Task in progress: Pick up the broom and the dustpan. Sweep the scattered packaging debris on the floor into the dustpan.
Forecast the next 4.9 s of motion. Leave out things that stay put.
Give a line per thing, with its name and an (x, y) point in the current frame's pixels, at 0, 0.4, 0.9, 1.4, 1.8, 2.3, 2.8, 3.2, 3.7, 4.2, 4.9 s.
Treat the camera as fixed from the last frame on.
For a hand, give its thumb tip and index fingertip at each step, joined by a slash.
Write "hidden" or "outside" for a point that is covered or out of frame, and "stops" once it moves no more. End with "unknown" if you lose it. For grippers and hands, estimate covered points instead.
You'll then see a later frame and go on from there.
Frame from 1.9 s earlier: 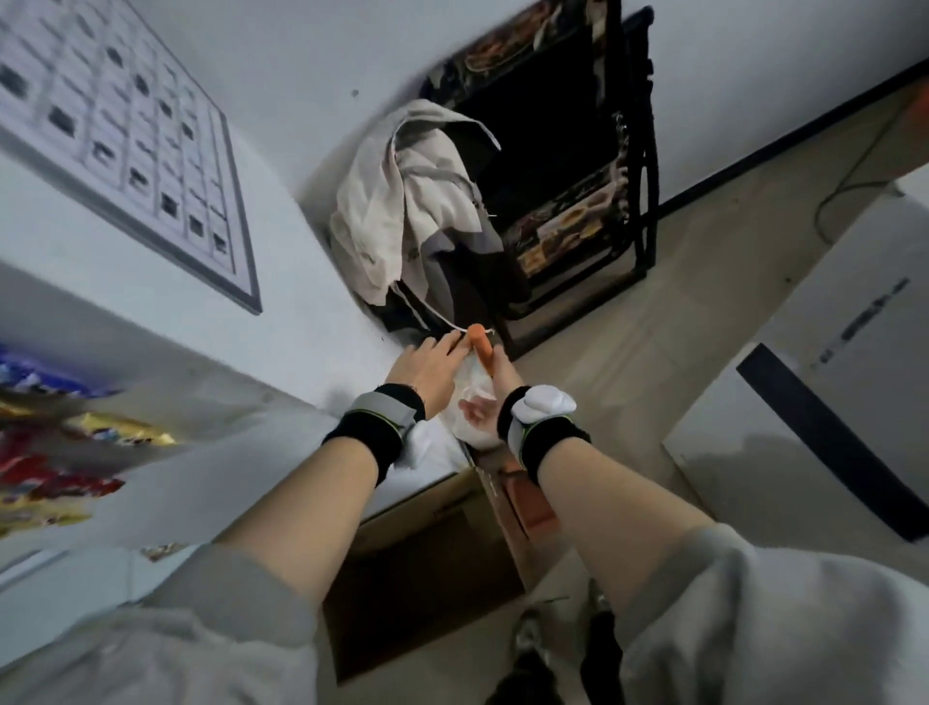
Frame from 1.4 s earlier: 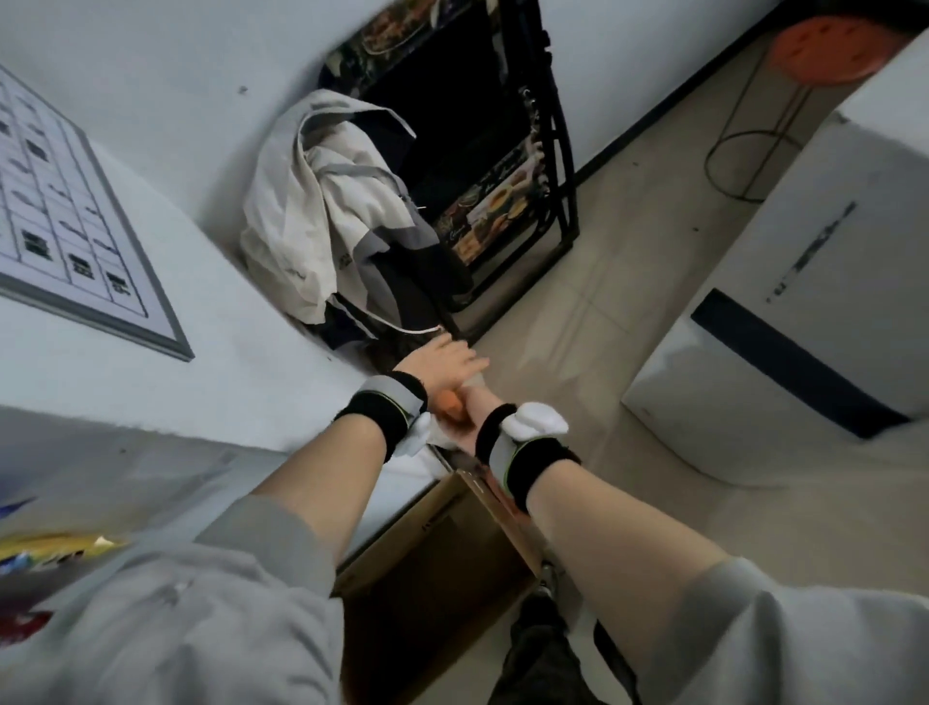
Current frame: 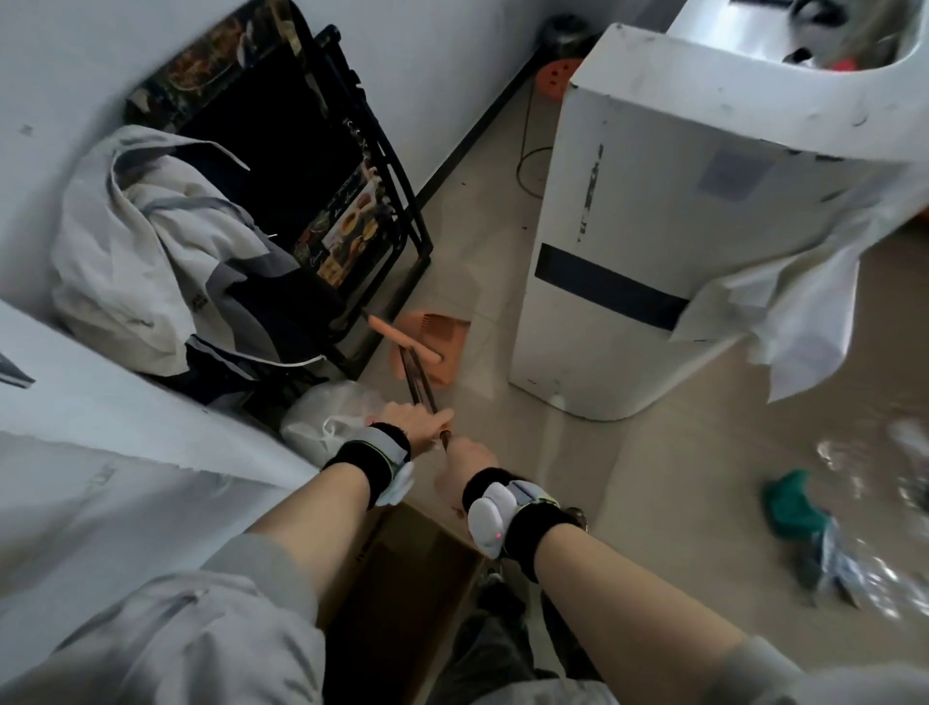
orange broom with metal handle: (418, 375) (459, 402) (571, 449) (820, 564) outside outside outside outside outside outside outside
orange long-handled dustpan: (433, 349) (456, 402) (506, 484) (701, 560) (859, 588) (873, 511) (892, 476) (895, 482) (916, 497) (887, 484) (923, 478)
green wrapper with white label: (790, 506) (790, 506) (790, 506) (790, 506) (790, 506) (790, 506) (790, 506) (790, 506) (923, 481) outside outside
crumpled gray-blue wrapper: (839, 564) (839, 564) (839, 564) (839, 564) (839, 564) (839, 564) (839, 564) (839, 564) (910, 521) outside outside
left hand: (433, 434)/(439, 426) (437, 436)/(460, 411) (533, 485)/(541, 456) (787, 556)/(795, 535) outside outside outside outside outside outside outside
right hand: (447, 470)/(450, 457) (559, 516)/(535, 463) (645, 538)/(636, 514) (873, 678)/(850, 652) outside outside outside outside outside outside outside

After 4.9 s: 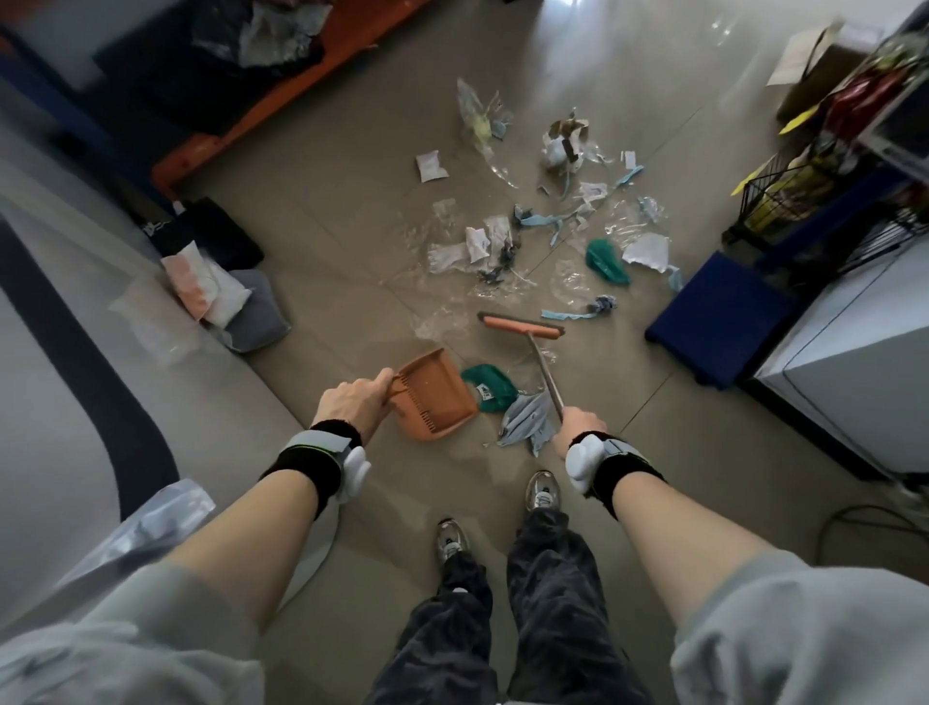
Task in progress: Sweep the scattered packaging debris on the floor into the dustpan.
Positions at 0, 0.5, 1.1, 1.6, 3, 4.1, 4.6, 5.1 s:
orange broom with metal handle: (543, 366) (545, 392) (488, 402) (539, 450) (427, 389) (448, 290) (457, 195) (447, 219)
orange long-handled dustpan: (433, 394) (448, 380) (426, 394) (419, 452) (382, 451) (397, 355) (425, 263) (428, 231)
green wrapper with white label: (489, 387) (489, 387) (469, 407) (466, 433) (370, 407) (381, 330) (410, 239) (416, 207)
crumpled gray-blue wrapper: (527, 420) (527, 420) (527, 420) (527, 420) (384, 427) (392, 349) (422, 245) (424, 213)
left hand: (397, 396)/(386, 380) (401, 387)/(396, 372) (389, 396)/(385, 379) (381, 419)/(381, 401) (326, 448)/(309, 438) (345, 343)/(330, 335) (374, 263)/(355, 259) (383, 228)/(365, 222)
right hand: (563, 435)/(564, 432) (526, 446)/(527, 450) (520, 474)/(517, 450) (507, 501)/(506, 504) (452, 445)/(453, 447) (487, 341)/(481, 335) (476, 237)/(479, 239) (474, 273)/(478, 264)

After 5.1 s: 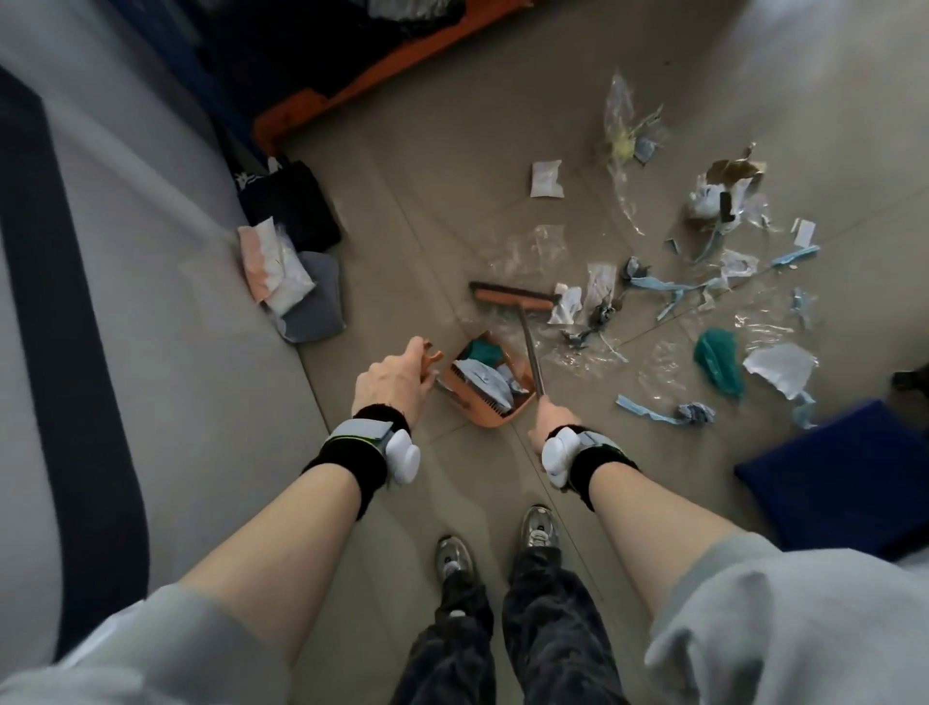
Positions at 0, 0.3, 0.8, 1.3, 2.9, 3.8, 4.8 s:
orange broom with metal handle: (527, 337) (505, 390) (525, 373) (580, 323) (606, 375) (696, 428) outside
orange long-handled dustpan: (489, 382) (481, 397) (479, 411) (538, 369) (586, 351) (688, 411) outside
green wrapper with white label: (483, 352) (468, 366) (476, 382) (535, 338) hidden hidden hidden
crumpled gray-blue wrapper: (486, 382) (475, 392) (473, 408) (530, 367) (587, 347) (698, 398) outside
small crumpled white wrapper: (566, 304) (548, 359) (569, 375) (569, 375) (569, 375) (569, 375) hidden
left hand: (433, 367)/(415, 350) (436, 367)/(421, 348) (443, 373)/(436, 348) (491, 332)/(484, 308) (562, 306)/(560, 284) (576, 338)/(582, 295) outside
right hand: (537, 424)/(548, 402) (513, 465)/(532, 443) (544, 491)/(561, 447) (601, 412)/(610, 401) (598, 453)/(593, 451) (610, 600)/(631, 547) outside

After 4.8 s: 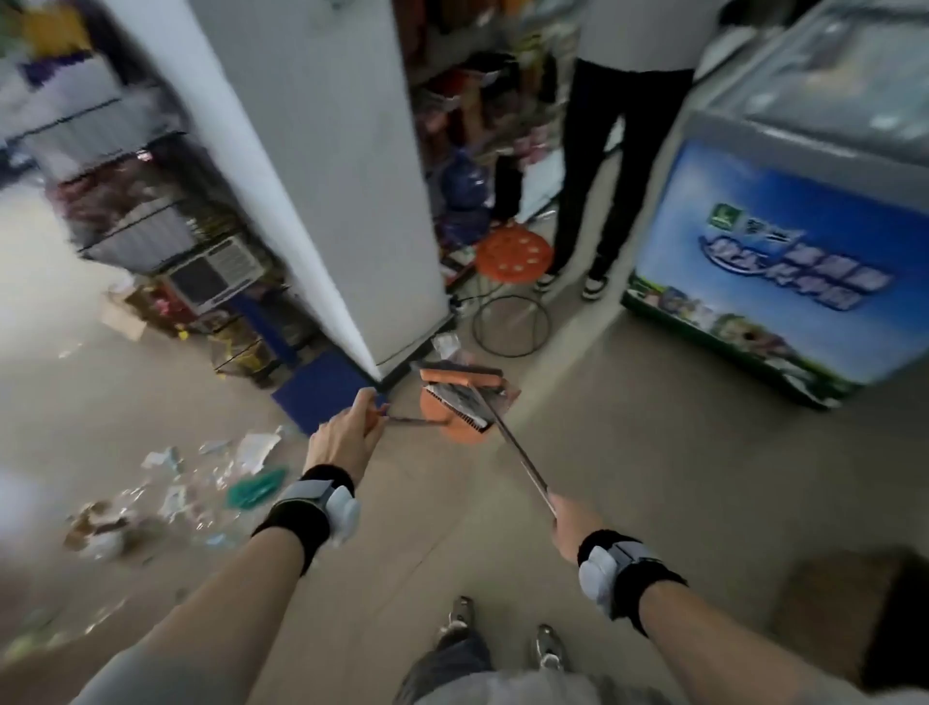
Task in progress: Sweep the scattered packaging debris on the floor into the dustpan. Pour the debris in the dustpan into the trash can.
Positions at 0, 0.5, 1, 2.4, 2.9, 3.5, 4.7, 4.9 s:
orange broom with metal handle: (501, 424) (650, 450) (884, 621) outside outside outside outside outside
orange long-handled dustpan: (463, 406) (623, 408) (913, 557) outside outside outside outside outside
crumpled gray-blue wrapper: (460, 403) (627, 403) (923, 552) outside outside hidden hidden hidden
left hand: (386, 420)/(371, 398) (554, 369)/(557, 346) (861, 445)/(891, 419) outside outside outside outside outside
right hand: (559, 518)/(549, 488) (644, 575)/(648, 552) outside outside outside outside outside outside

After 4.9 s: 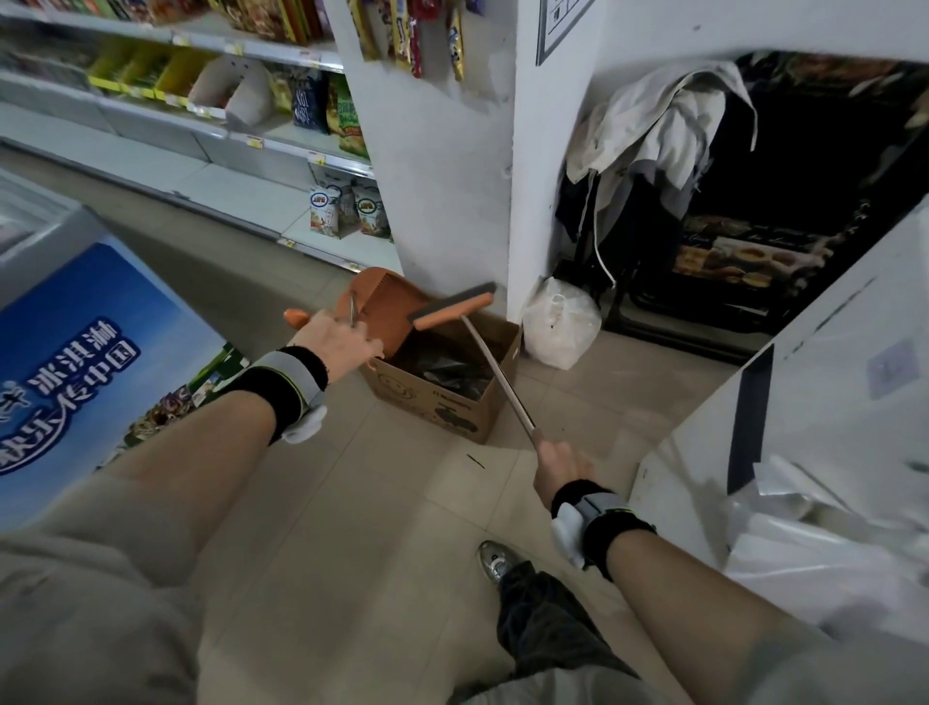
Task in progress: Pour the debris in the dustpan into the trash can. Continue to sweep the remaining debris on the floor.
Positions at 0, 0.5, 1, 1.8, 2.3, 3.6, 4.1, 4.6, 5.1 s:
orange broom with metal handle: (488, 356) (380, 315) (229, 454) outside outside outside outside outside outside
orange long-handled dustpan: (383, 308) (291, 296) (78, 474) outside outside outside outside outside outside
left hand: (347, 343)/(372, 336) (249, 369)/(255, 344) (148, 607)/(119, 600) outside outside outside outside outside outside
right hand: (551, 462)/(538, 432) (463, 411)/(450, 384) (309, 493)/(322, 478) outside outside outside outside outside outside

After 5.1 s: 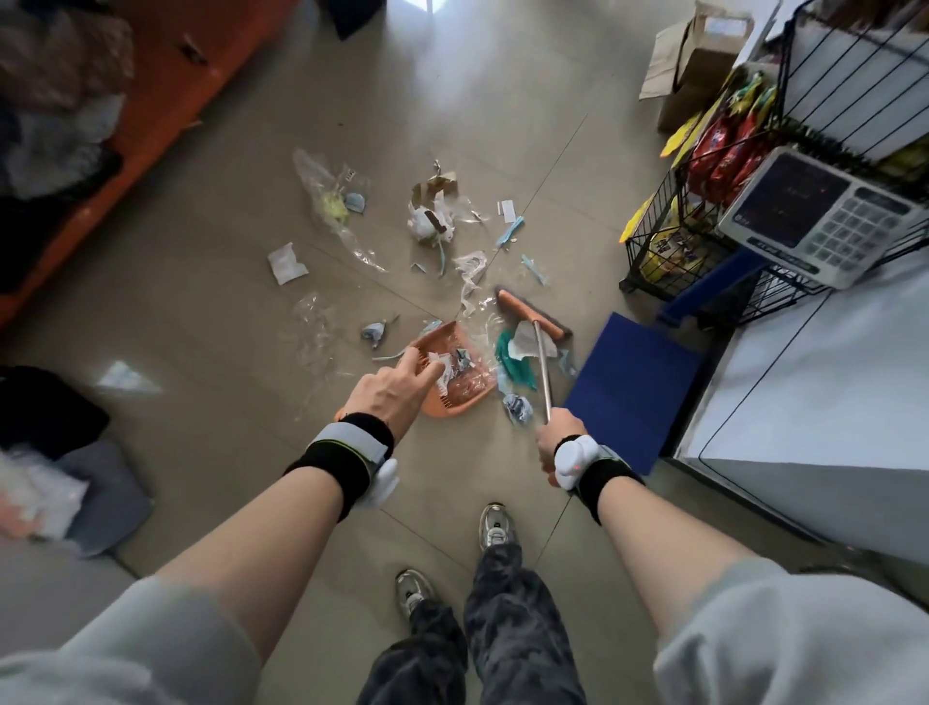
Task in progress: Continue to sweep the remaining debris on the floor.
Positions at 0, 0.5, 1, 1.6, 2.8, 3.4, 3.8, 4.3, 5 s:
orange broom with metal handle: (543, 358) (478, 415) (507, 426) (418, 507) (434, 591) (298, 532) (324, 449) (406, 397) (299, 442)
orange long-handled dustpan: (451, 371) (436, 403) (406, 441) (387, 496) (333, 558) (285, 534) (242, 485) (285, 432) (289, 432)
green plastic wrapper: (512, 360) (498, 423) (480, 431) (480, 431) (480, 431) (349, 382) (367, 354) stops
white paper scrap: (528, 342) (486, 351) (444, 361) (444, 361) (444, 361) (444, 361) (444, 361) (444, 361) (366, 409)
small crumpled white wrapper: (441, 371) (419, 403) (395, 438) hidden (319, 555) (265, 508) (231, 477) (270, 423) hidden
left hand: (404, 385)/(430, 363) (387, 394)/(413, 366) (338, 426)/(368, 403) (323, 457)/(353, 437) (247, 532)/(297, 512) (232, 488)/(277, 466) (193, 477)/(232, 428) (229, 420)/(262, 383) (231, 412)/(263, 369)
right hand: (543, 436)/(542, 437) (488, 499)/(487, 506) (521, 518)/(519, 518) (454, 578)/(446, 589) (421, 632)/(412, 647) (328, 590)/(312, 601) (363, 555)/(348, 559) (411, 447)/(404, 455) (335, 502)/(326, 500)

